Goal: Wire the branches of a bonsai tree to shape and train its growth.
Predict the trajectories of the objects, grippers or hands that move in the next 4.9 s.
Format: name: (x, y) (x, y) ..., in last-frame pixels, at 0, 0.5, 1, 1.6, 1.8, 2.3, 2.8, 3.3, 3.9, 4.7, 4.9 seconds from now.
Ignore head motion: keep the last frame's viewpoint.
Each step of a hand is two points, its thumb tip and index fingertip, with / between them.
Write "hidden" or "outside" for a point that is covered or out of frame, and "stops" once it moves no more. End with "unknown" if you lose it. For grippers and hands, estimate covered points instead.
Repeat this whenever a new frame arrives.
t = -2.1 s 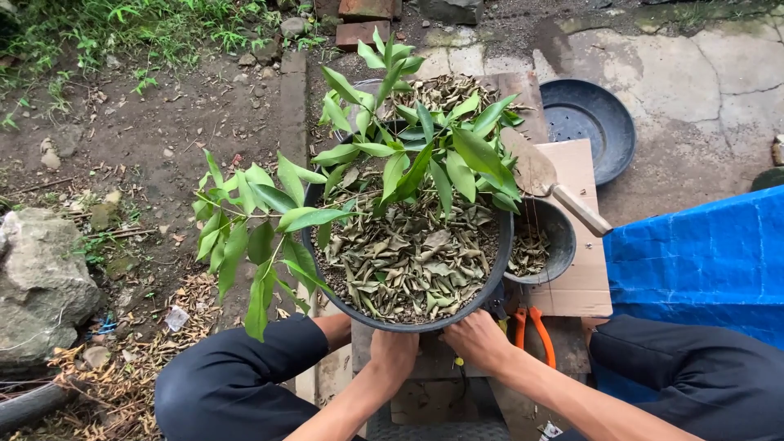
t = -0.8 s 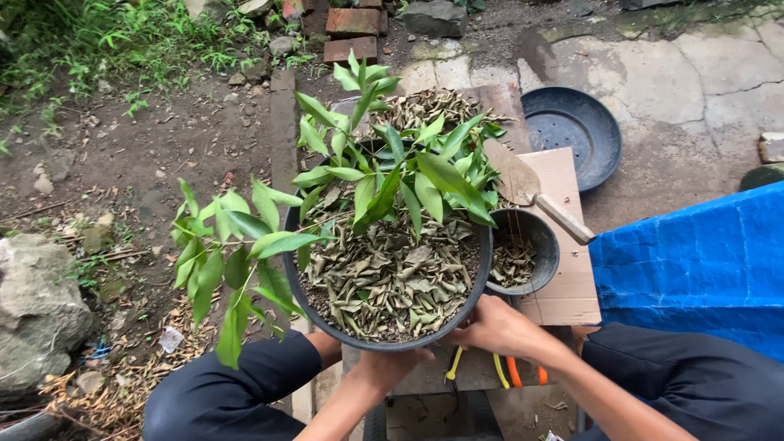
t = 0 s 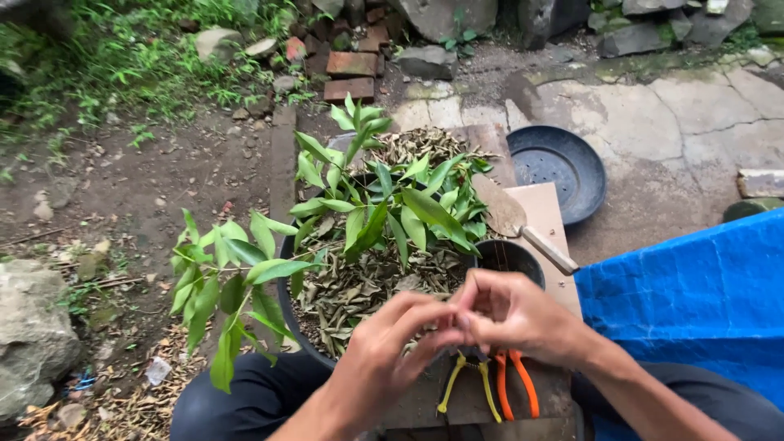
short thin copper wire: hidden (448, 279) (442, 284) (440, 293) (441, 294) (436, 296) (429, 297) (437, 294) stops
left hand: (453, 340)/(456, 309) (440, 287)/(444, 278) (435, 291)/(438, 287) (435, 299)/(431, 290) (435, 298)/(431, 289) (421, 292)/(422, 291) (416, 292)/(421, 299) (428, 294)/(433, 302) (424, 290)/(435, 292) (429, 292)/(426, 317) (430, 292)/(432, 312)
right hand: (456, 323)/(460, 320) (457, 292)/(456, 262) (448, 296)/(440, 289) (451, 304)/(447, 299) (448, 304)/(445, 298) (444, 310)/(449, 297) (443, 313)/(437, 302) (444, 308)/(439, 298) (445, 297)/(443, 291) (445, 302)/(434, 290) (444, 302)/(435, 289)

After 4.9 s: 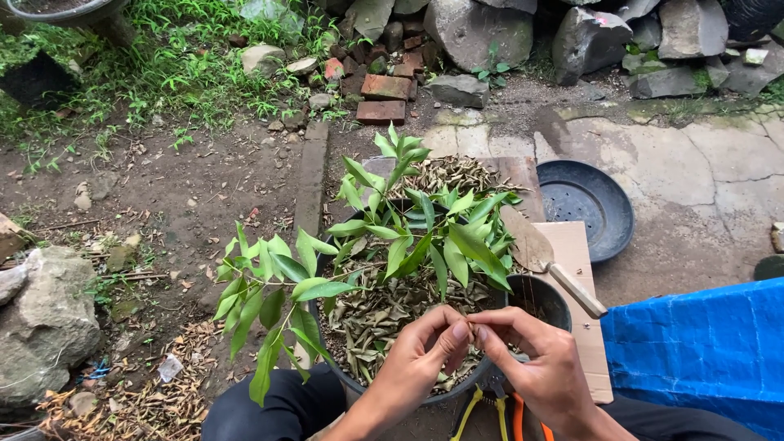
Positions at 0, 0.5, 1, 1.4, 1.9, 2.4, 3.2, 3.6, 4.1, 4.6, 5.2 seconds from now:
left hand: (467, 325)/(466, 346) (483, 352)/(477, 316) (474, 339)/(472, 319) (473, 339)/(470, 323) (470, 334)/(473, 320) (466, 335)/(469, 324) (461, 328)/(469, 330) (466, 327)/(474, 327) (466, 333)/(473, 330) (465, 334)/(461, 328) (464, 336)/(464, 325)

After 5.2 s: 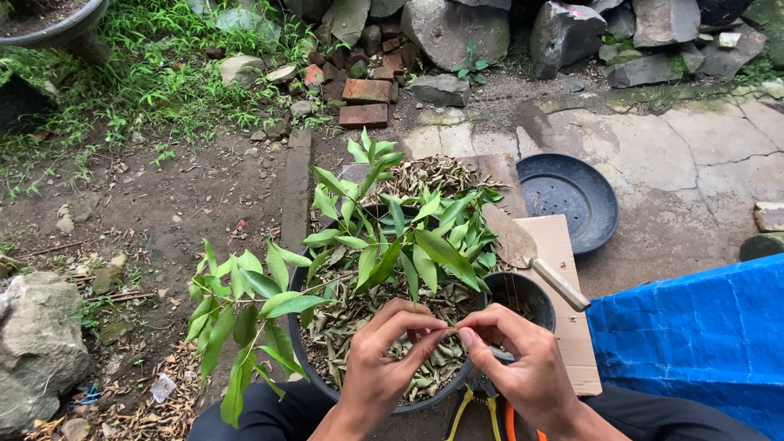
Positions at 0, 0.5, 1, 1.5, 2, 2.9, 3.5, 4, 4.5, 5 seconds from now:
left hand: (444, 337)/(444, 327) (443, 335)/(451, 330) (444, 332)/(448, 331) (447, 334)/(441, 335) (443, 332)/(436, 327) (442, 330)/(443, 332) (451, 344)/(450, 346) (444, 343)/(453, 328) (437, 338)/(446, 332) (438, 331)/(438, 333)
right hand: (463, 336)/(458, 333) (461, 337)/(451, 333) (463, 335)/(463, 327) (458, 351)/(462, 340) (455, 353)/(461, 348) (462, 340)/(458, 323) stops

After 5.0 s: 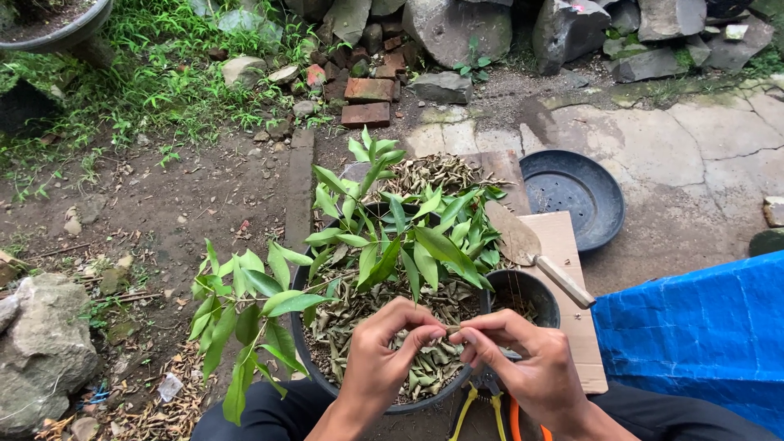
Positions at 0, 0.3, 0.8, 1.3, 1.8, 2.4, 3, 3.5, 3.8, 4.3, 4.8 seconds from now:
left hand: (440, 329)/(440, 331) (444, 336)/(440, 326) (445, 340)/(442, 332) (448, 342)/(454, 329) (450, 345)/(454, 333) (442, 338)/(442, 325) (444, 336)/(436, 324) (443, 332)/(440, 326) (445, 328)/(445, 324) (447, 335)/(444, 325) (452, 343)/(447, 326)
right hand: (469, 341)/(460, 327) (470, 341)/(462, 330) (470, 342)/(463, 336) (471, 344)/(462, 338) (471, 343)/(462, 344) (457, 351)/(456, 358) (452, 346)/(461, 357) (471, 323)/(469, 322) (468, 325)/(466, 324) (463, 338)/(452, 325) (465, 340)/(451, 332)

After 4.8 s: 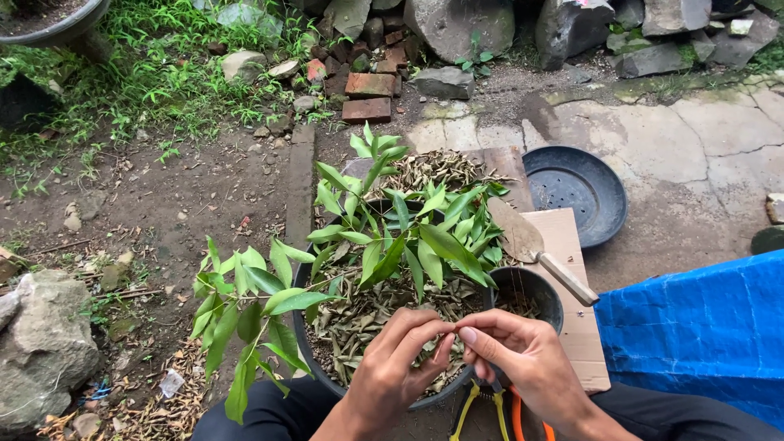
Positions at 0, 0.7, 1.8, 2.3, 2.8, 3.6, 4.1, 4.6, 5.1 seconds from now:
left hand: (453, 342)/(449, 325) (441, 333)/(452, 337) (450, 340)/(456, 337) (447, 335)/(458, 333) (446, 333)/(454, 336) (452, 337)/(446, 336) (444, 333)/(445, 344) (444, 337)/(443, 348) (434, 328)/(436, 337)
right hand: (466, 339)/(452, 330) (463, 346)/(452, 345) (466, 347)/(469, 344) (468, 340)/(457, 331) (471, 341)/(457, 339) (461, 349)/(454, 334) (462, 349)/(456, 330) stops

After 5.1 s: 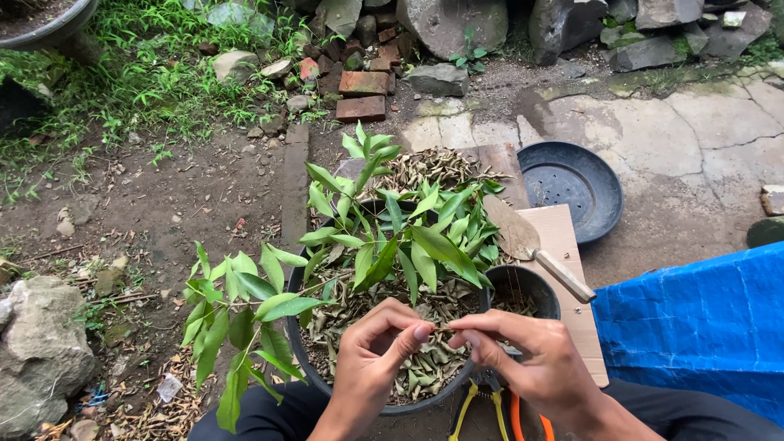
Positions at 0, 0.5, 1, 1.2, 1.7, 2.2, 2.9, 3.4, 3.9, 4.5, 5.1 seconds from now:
short thin copper wire: (442, 328) (447, 335) (446, 322) (447, 323) (448, 328) (452, 332) (447, 337) (449, 330) (449, 332) (454, 339) (456, 344)
left hand: (428, 329)/(429, 338) (438, 342)/(444, 340) (420, 323)/(429, 320) (420, 324)/(435, 326) (444, 346)/(439, 328) (439, 342)/(444, 336) (444, 347)/(443, 340) (444, 344)/(439, 334) (445, 345)/(443, 334) (451, 350)/(452, 341) (454, 354)/(451, 348)
right hand: (468, 342)/(448, 327) (469, 343)/(451, 333) (475, 329)/(453, 323) (474, 328)/(454, 324) (474, 330)/(455, 326) (473, 333)/(456, 328) (461, 343)/(442, 346) (467, 329)/(450, 332) (464, 338)/(446, 331) (466, 341)/(451, 341) (461, 351)/(461, 346)

